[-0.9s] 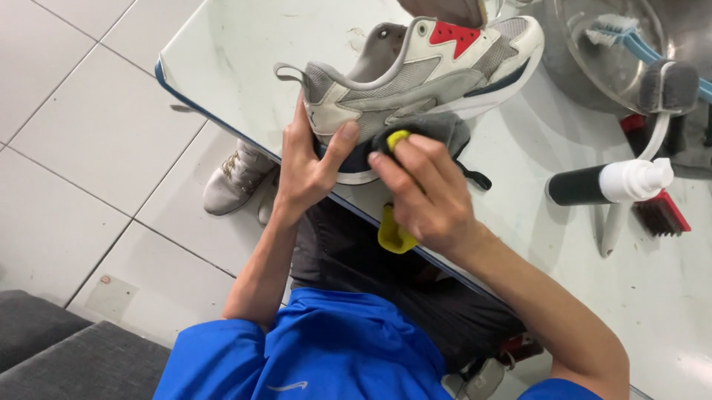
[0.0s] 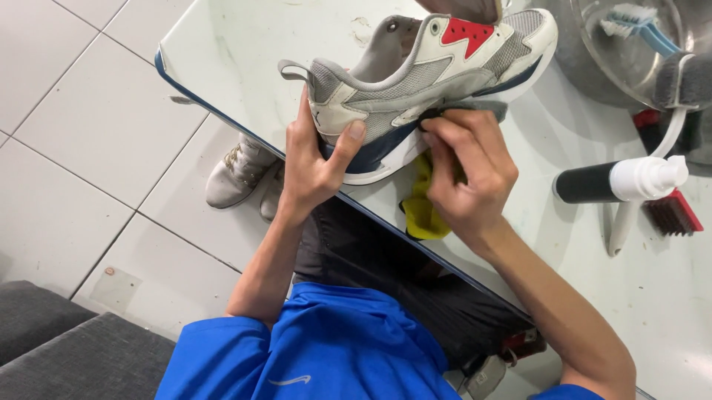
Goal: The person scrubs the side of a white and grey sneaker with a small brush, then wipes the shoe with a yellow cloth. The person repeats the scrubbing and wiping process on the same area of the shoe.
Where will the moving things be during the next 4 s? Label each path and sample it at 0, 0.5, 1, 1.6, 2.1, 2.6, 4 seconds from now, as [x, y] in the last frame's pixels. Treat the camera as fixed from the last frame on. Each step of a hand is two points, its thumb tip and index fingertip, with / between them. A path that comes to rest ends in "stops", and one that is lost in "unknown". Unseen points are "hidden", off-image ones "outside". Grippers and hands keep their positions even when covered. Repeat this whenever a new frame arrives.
white and grey sneaker: [421, 87] [430, 88] [431, 84] [423, 84] [418, 91] [409, 97] [396, 64]
yellow and grey cloth: [436, 178] [447, 156] [464, 157] [456, 171] [468, 167] [448, 184] [491, 139]
left hand: [357, 125]/[332, 70] [363, 126]/[335, 64] [357, 120]/[333, 59] [355, 120]/[340, 78] [355, 119]/[345, 79] [359, 126]/[347, 86] [319, 115]/[303, 90]
right hand: [434, 123]/[424, 125] [402, 205]/[377, 188] [419, 157]/[401, 144] [492, 152]/[486, 149] [476, 131]/[467, 139] [459, 108]/[466, 118] [407, 164]/[398, 138]

